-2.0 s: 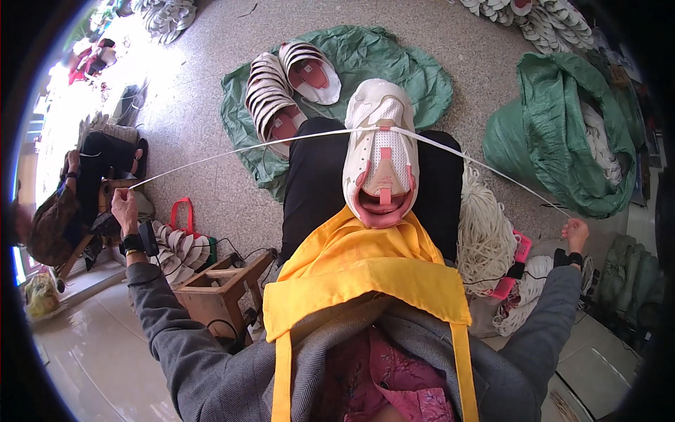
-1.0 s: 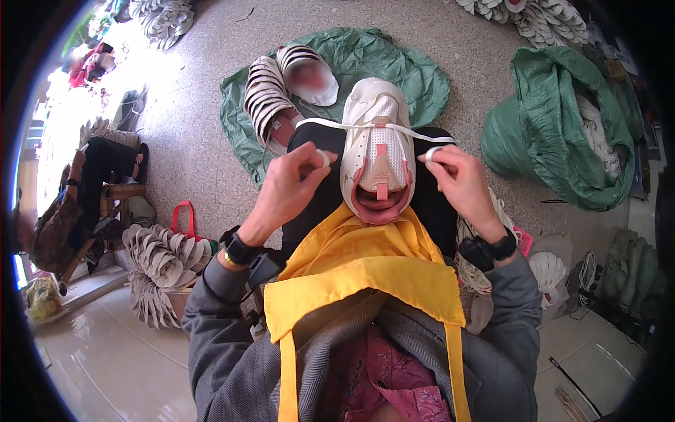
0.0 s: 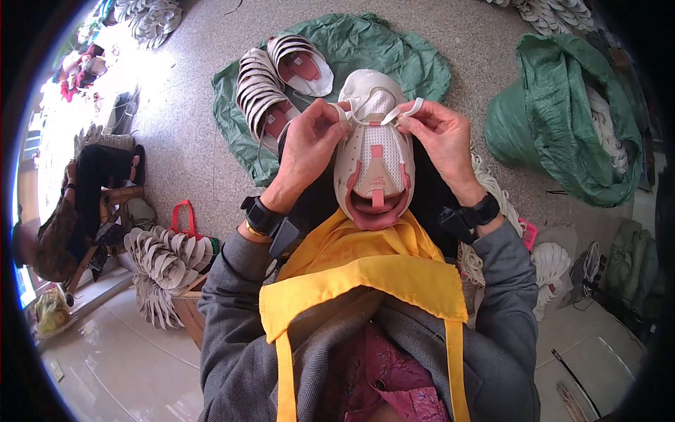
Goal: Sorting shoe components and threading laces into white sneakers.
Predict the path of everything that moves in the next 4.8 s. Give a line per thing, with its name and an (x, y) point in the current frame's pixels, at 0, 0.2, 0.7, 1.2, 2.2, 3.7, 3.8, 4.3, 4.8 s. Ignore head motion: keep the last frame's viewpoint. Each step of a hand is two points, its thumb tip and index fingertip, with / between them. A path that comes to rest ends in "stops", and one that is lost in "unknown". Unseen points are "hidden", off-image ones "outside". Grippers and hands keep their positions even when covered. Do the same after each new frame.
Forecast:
white shoelace: (374, 122) (373, 122) (374, 121) (374, 122) (377, 123) (380, 95) (381, 94) (382, 95) (393, 123)
left hand: (345, 125)/(339, 123) (347, 125)/(341, 124) (351, 116)/(346, 118) (352, 120)/(348, 118) (360, 127)/(350, 121) (396, 130)/(396, 116) (395, 132)/(396, 119) (392, 138)/(399, 118) (376, 140)/(378, 126)
right hand: (403, 118)/(400, 108) (402, 118)/(401, 112) (398, 121)/(399, 118) (397, 121)/(400, 119) (396, 123)/(401, 121) (403, 130)/(404, 120) (404, 132)/(405, 121) (404, 130)/(404, 112) (403, 129)/(408, 118)

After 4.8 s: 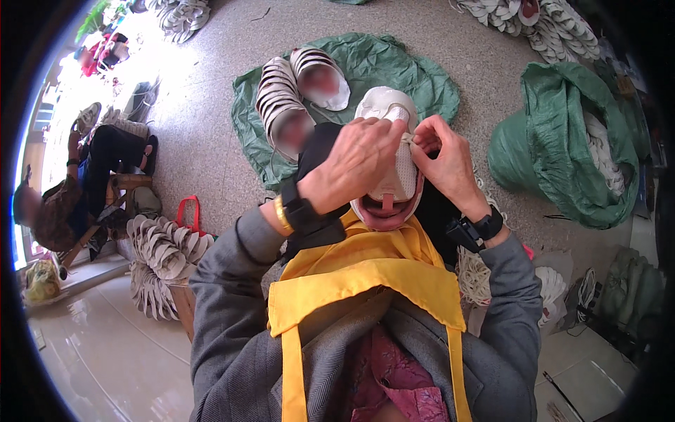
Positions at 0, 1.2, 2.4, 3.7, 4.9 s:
white and pink sneaker upper: (391, 159) (385, 158) (388, 160) (392, 181) (388, 168)
white shoelace: (406, 136) (388, 146) (403, 150) (447, 87) (465, 116)
left hand: (390, 150)/(394, 137) (372, 145)/(372, 126) (371, 135)/(369, 125) (439, 93)/(437, 97) (404, 128)/(402, 105)
right hand: (415, 143)/(420, 134) (392, 148)/(388, 137) (420, 164)/(428, 161) (459, 86)/(464, 84) (503, 72)/(492, 85)

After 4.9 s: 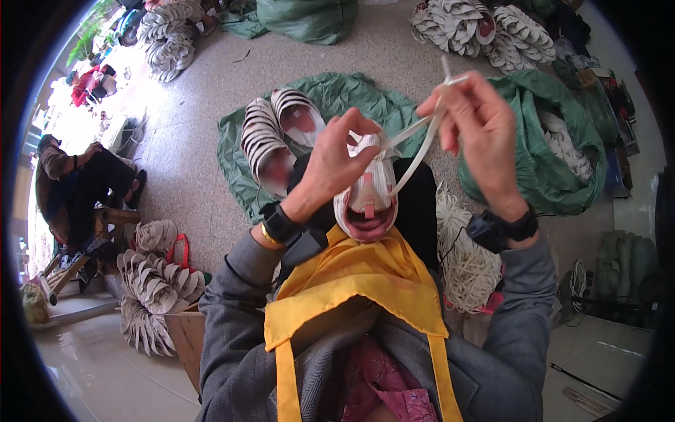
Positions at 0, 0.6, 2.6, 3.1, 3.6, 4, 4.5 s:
white shoelace: (424, 129) (376, 143) (400, 134) (380, 194) (364, 165) stops
left hand: (377, 149)/(373, 130) (374, 172)/(374, 137) (382, 165)/(381, 148) (311, 194)/(298, 191) (224, 228)/(215, 217) (319, 178)/(320, 174) (352, 162)/(349, 156)
right hand: (446, 87)/(440, 99) (399, 60)/(398, 80) unknown

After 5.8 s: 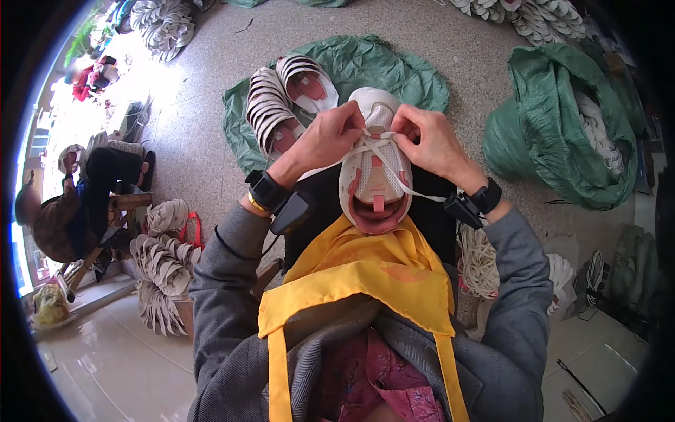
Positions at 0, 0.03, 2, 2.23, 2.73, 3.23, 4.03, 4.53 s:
left hand: (357, 133)/(357, 127) (356, 133)/(357, 127) (365, 137)/(363, 141) (368, 126)/(370, 133) (366, 129)/(368, 138) (367, 127)/(365, 139) (364, 138)/(363, 131) (364, 145)/(363, 138)
right hand: (397, 133)/(399, 129) (397, 133)/(400, 128) (392, 137)/(396, 134) (394, 131)/(396, 135) (393, 129)/(396, 136) (395, 121)/(400, 127) (406, 158)/(417, 158) (428, 172)/(437, 177)

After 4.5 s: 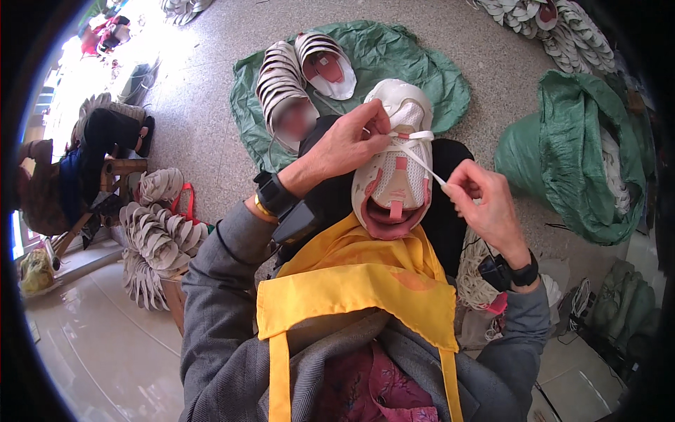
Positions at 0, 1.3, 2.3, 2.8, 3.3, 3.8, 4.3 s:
white shoelace: (403, 145) (395, 147) (381, 145) (400, 145) (400, 140) (390, 140) (390, 136)
left hand: (385, 142)/(384, 133) (355, 158)/(341, 150) (364, 146)/(350, 140) (359, 160)/(351, 154) (315, 143)/(306, 140) (225, 137)/(220, 137) (165, 139)/(159, 142)
right hand: (449, 182)/(456, 188) (410, 160)/(424, 154) (399, 138)/(398, 129) (434, 158)/(432, 152) (475, 177)/(477, 175) (527, 199)/(527, 199) (547, 202)/(545, 200)

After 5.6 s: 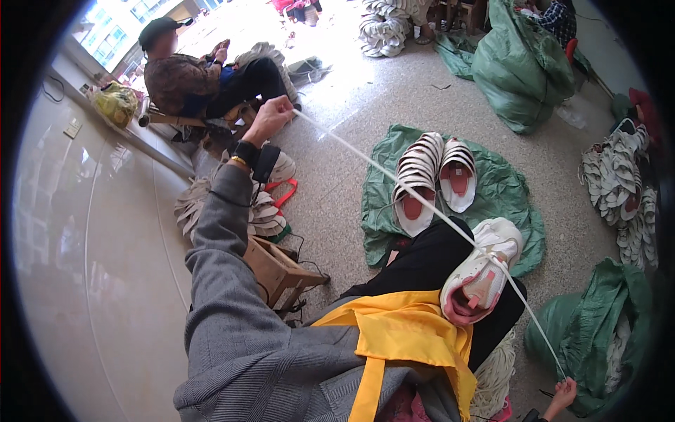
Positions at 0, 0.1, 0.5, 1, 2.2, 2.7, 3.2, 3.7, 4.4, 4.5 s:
left hand: (293, 114)/(290, 112) (294, 115)/(292, 112) (316, 117)/(314, 113) (336, 115)/(332, 122) (468, 248)/(465, 243) (483, 244)/(480, 242) (484, 248)/(480, 244) (479, 250)/(476, 246) stops
right hand: (566, 383)/(568, 378) (562, 383)/(564, 378) (551, 393)/(552, 390) (573, 376)/(570, 374) (509, 277)/(511, 267) stops

